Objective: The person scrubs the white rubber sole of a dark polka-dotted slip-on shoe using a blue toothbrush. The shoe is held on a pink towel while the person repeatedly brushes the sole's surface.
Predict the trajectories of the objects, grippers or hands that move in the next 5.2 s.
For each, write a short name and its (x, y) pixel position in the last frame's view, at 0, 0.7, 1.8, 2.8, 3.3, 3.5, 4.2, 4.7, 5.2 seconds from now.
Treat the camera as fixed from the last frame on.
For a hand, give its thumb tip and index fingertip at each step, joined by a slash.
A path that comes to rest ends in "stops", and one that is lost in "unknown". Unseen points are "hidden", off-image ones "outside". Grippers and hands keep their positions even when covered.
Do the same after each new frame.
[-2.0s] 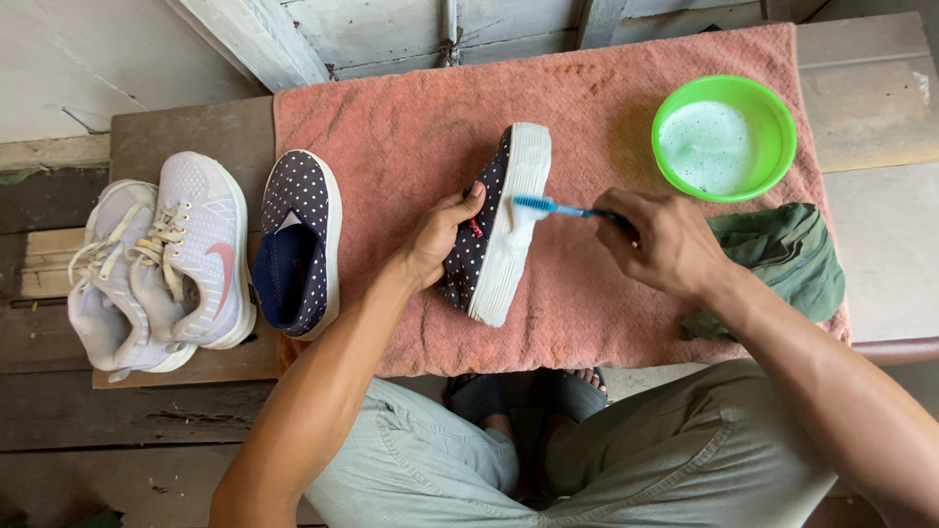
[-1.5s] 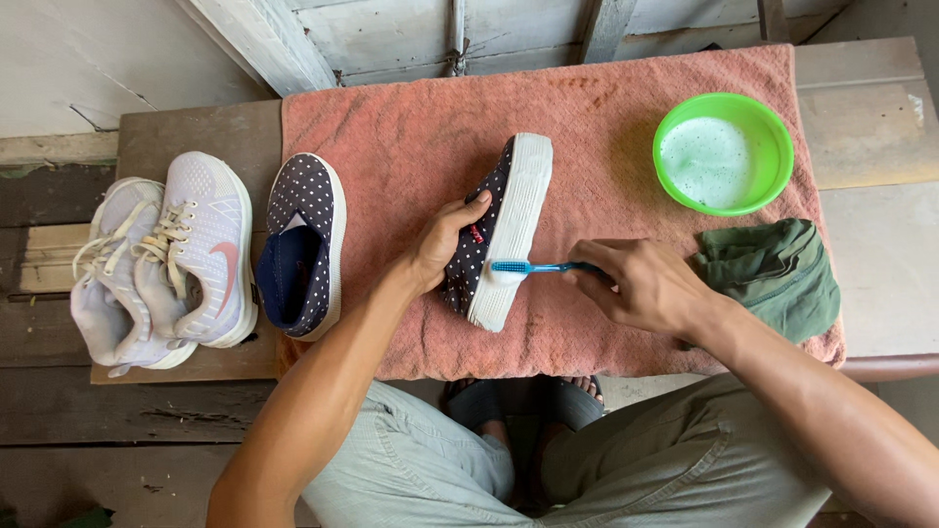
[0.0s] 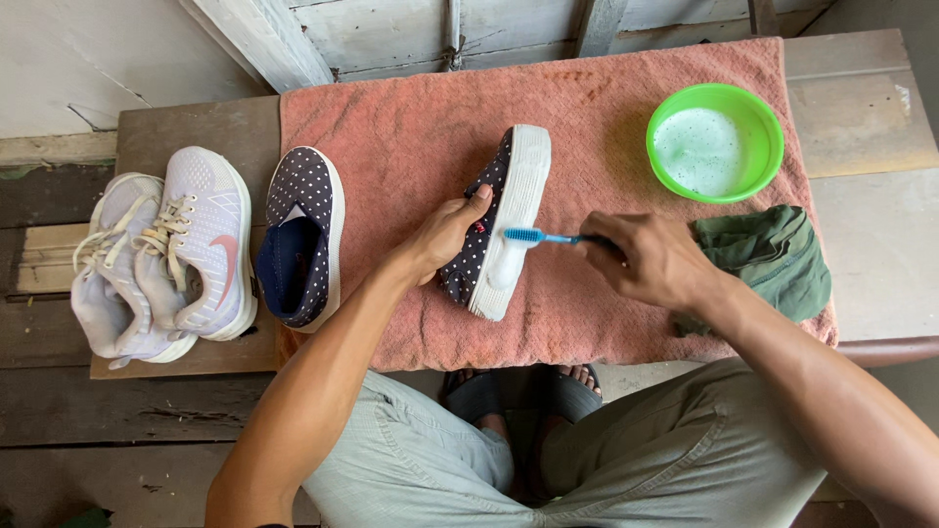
dark polka-dot slip-on shoe with white sole: (496, 224) (493, 224) (496, 224) (494, 224) (494, 224) (493, 223) (494, 224) (497, 222) (508, 244)
blue toothbrush: (563, 239) (563, 245) (574, 233) (546, 279) (555, 264) (532, 306) (548, 278) (549, 259) (578, 228)
left hand: (505, 184)/(512, 229) (498, 186)/(498, 235) (496, 188)/(496, 235) (496, 187)/(498, 233) (495, 190)/(495, 237) (494, 189)/(495, 236) (492, 191)/(494, 235) (499, 190)/(493, 232) (514, 201)/(528, 230)
right hand: (588, 250)/(583, 244) (589, 258)/(582, 248) (592, 247)/(587, 243) (568, 285)/(557, 278) (582, 272)/(564, 255) (557, 309)/(548, 299) (572, 286)/(560, 274) (572, 266)/(557, 254) (599, 243)/(592, 238)

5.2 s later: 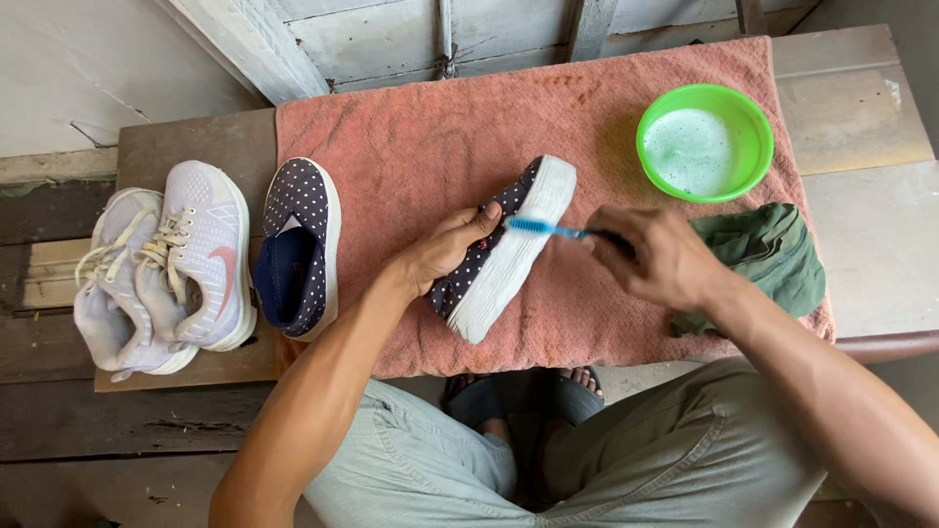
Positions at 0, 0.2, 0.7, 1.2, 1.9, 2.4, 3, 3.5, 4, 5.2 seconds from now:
blue toothbrush: (569, 232) (567, 237) (577, 220) (568, 226) (578, 214) (596, 189) (609, 174) (616, 177) (616, 176) (586, 192)
left hand: (505, 207)/(520, 235) (500, 210)/(516, 235) (497, 209)/(495, 243) (497, 208)/(488, 243) (497, 207)/(491, 244) (498, 210)/(492, 247) (499, 217)/(495, 249) (469, 230)/(469, 252) (474, 228)/(474, 251) (490, 215)/(500, 235)
right hand: (591, 246)/(584, 241) (590, 250)/(587, 249) (596, 233)/(591, 229) (591, 236)/(585, 236) (596, 225)/(592, 228) (612, 205)/(612, 204) (622, 188)/(620, 191) (633, 191)/(628, 200) (628, 187)/(626, 190) (607, 206)/(603, 212)

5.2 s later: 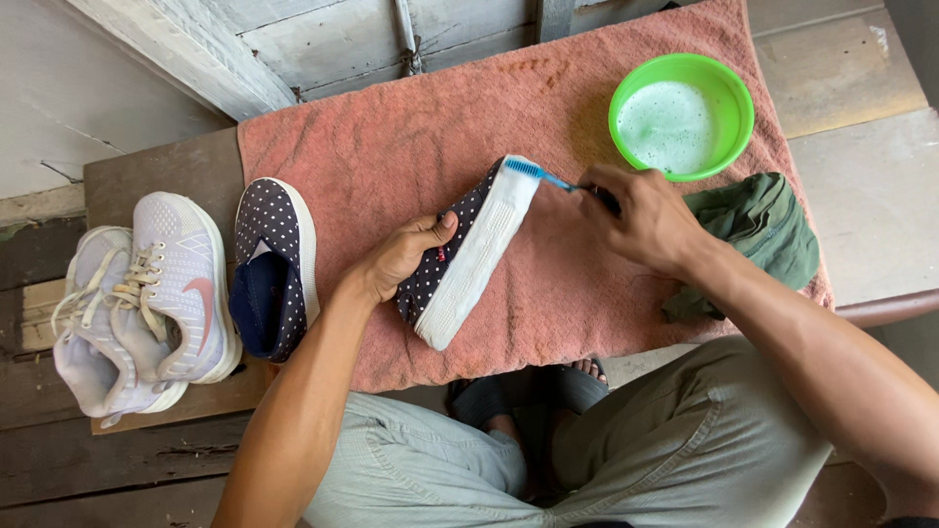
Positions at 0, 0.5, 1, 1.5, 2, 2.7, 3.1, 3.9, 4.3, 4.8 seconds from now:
dark polka-dot slip-on shoe with white sole: (468, 254) (467, 254) (467, 254) (467, 254) (469, 246) (466, 246) (467, 247) (470, 232) stops
blue toothbrush: (562, 183) (559, 197) (568, 182) (551, 210) (559, 188) (551, 200) (552, 201) (532, 231) (543, 212) (525, 275)
left hand: (463, 219)/(477, 238) (466, 212)/(467, 241) (471, 206)/(467, 238) (465, 210)/(468, 235) (468, 208)/(477, 230) (470, 209)/(475, 233) (468, 205)/(474, 229) (459, 190)/(468, 210) (473, 194)/(484, 214) (476, 193)/(488, 216)
right hand: (585, 195)/(581, 202) (579, 208)/(577, 214) (589, 197)/(589, 192) (573, 221)/(570, 219) (583, 204)/(579, 204) (574, 215)/(570, 216) (574, 219)/(570, 213) (560, 239)/(553, 238) (567, 224)/(562, 219) (551, 276)/(538, 272)

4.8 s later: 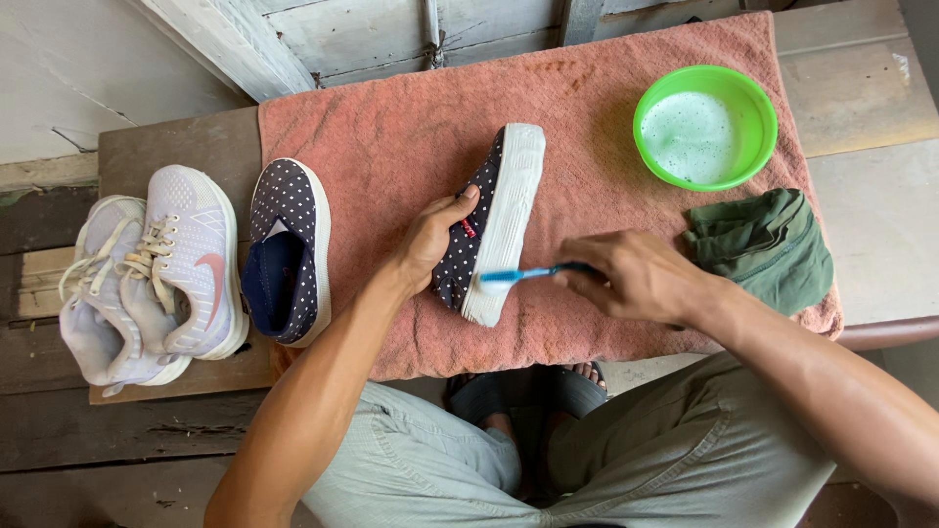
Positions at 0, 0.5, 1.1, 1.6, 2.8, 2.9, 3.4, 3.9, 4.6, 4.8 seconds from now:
dark polka-dot slip-on shoe with white sole: (489, 226) (489, 227) (490, 227) (482, 205) stops
blue toothbrush: (541, 271) (552, 239) (545, 266) (537, 270) (549, 242) (549, 248) (533, 289) (538, 266) (531, 295) (538, 287)
left hand: (501, 186)/(509, 210) (500, 187)/(506, 209) (492, 185)/(498, 209) (474, 169)/(486, 180) (470, 167)/(477, 190) stops
right hand: (567, 275)/(554, 270) (577, 248)/(572, 243) (569, 271)/(566, 268) (564, 276)/(554, 267) (575, 254)/(566, 246) (575, 258)/(569, 256) (556, 289)/(550, 288) (562, 271)/(561, 263) (554, 298)/(556, 295) (560, 291)/(563, 281)

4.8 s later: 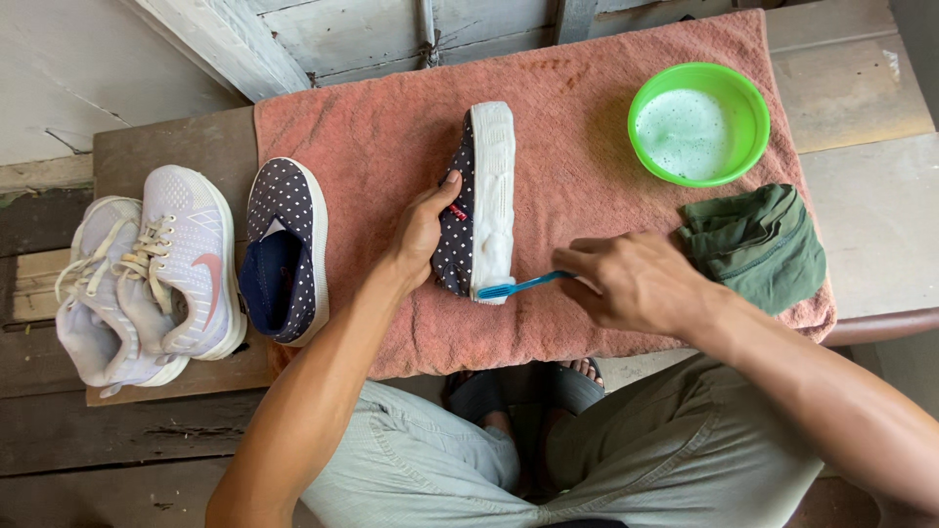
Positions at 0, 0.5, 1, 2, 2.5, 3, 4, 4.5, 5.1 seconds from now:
dark polka-dot slip-on shoe with white sole: (475, 204) (475, 202) (476, 203) (475, 204) (476, 206) (475, 205) (486, 217) (483, 243) (483, 244)
blue toothbrush: (536, 282) (542, 286) (532, 289) (537, 265) (543, 247) (537, 279) (538, 264) (558, 221) (551, 228)
left hand: (468, 163)/(469, 191) (465, 164)/(473, 187) (465, 167)/(478, 179) (468, 167)/(473, 187) (470, 167)/(471, 194) (470, 163)/(471, 192) (489, 178)/(487, 208) (500, 207)/(494, 229) (495, 209)/(487, 233)
right hand: (557, 285)/(560, 276) (564, 290)/(569, 287) (552, 289)/(561, 292) (559, 271)/(554, 266) (567, 255)/(559, 250) (559, 281)/(546, 272) (564, 269)/(560, 268) (585, 236)/(578, 227) (579, 239)/(570, 236)

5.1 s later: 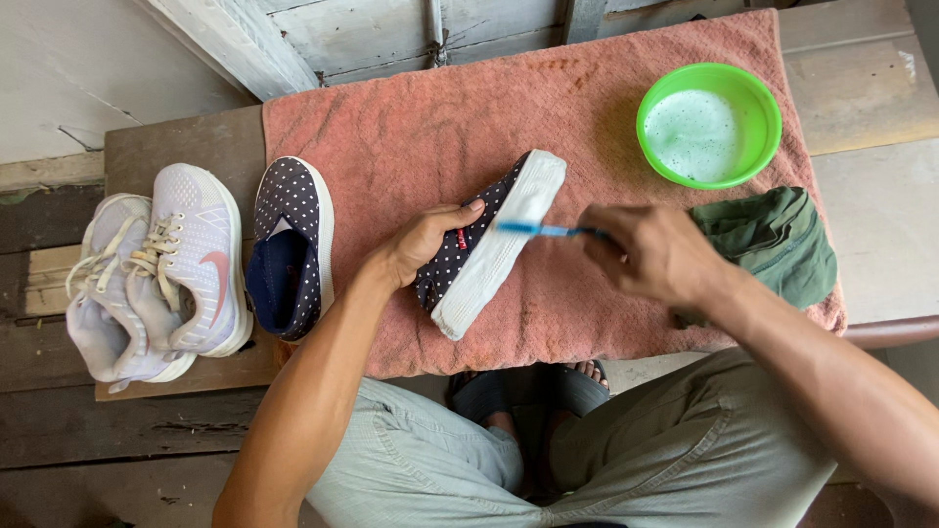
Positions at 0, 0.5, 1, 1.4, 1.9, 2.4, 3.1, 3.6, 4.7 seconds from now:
blue toothbrush: (558, 230) (574, 206) (566, 219) (570, 219) (589, 191) (608, 169) (593, 185) (585, 194) (598, 175)
right hand: (586, 242)/(576, 238) (595, 222)/(595, 217) (588, 233)/(590, 232) (592, 231)/(590, 234) (611, 207)/(612, 201) (622, 183)/(622, 194) (617, 202)/(614, 202) (607, 211)/(603, 205) (618, 189)/(617, 190)

